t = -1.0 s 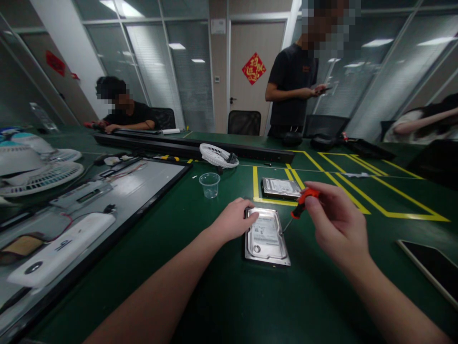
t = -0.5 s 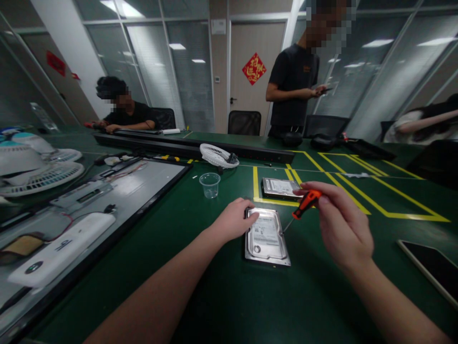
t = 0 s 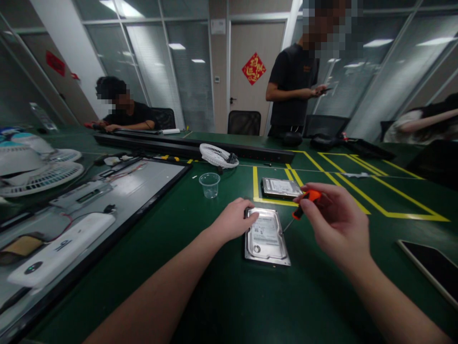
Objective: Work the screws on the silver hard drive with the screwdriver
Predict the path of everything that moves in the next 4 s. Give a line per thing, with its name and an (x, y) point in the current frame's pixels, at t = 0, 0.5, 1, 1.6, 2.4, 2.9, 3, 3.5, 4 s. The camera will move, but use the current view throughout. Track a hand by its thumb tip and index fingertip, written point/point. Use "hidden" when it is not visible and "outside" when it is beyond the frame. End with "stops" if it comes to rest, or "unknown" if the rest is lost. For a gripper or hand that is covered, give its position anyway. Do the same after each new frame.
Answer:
right hand: (302, 202)/(306, 186) (317, 196)/(306, 186) (302, 202)/(303, 183) (315, 197)/(306, 184) (302, 201)/(304, 185) (306, 200)/(305, 183) (302, 202)/(305, 184) (315, 197)/(308, 185) (301, 201)/(309, 186)

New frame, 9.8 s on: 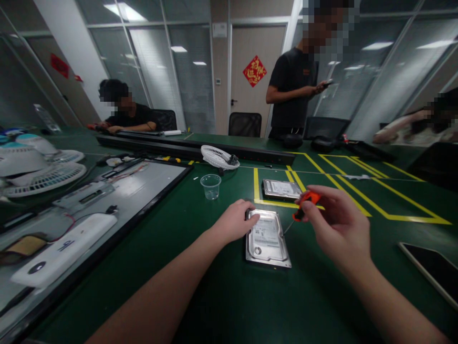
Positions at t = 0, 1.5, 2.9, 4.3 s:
right hand: (303, 204)/(306, 188) (302, 206)/(306, 188) (303, 204)/(307, 187) (316, 201)/(309, 187)

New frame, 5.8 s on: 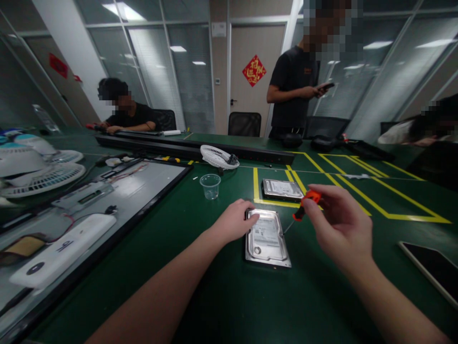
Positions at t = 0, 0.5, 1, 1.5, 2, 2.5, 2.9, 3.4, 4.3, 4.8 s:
right hand: (304, 202)/(307, 187) (310, 201)/(309, 186) (318, 200)/(309, 185) (313, 200)/(308, 186) (310, 201)/(308, 186) (307, 202)/(306, 188) (304, 203)/(309, 187) (310, 201)/(307, 187) (310, 200)/(306, 188) (302, 203)/(311, 190)

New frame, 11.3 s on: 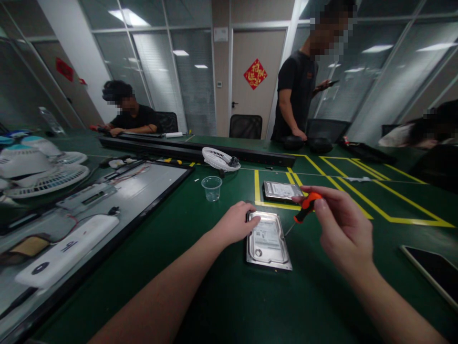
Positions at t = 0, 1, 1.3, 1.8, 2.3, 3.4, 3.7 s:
right hand: (315, 202)/(309, 189) (312, 203)/(307, 189) (311, 204)/(306, 188) (319, 201)/(307, 188) (304, 204)/(307, 190) stops

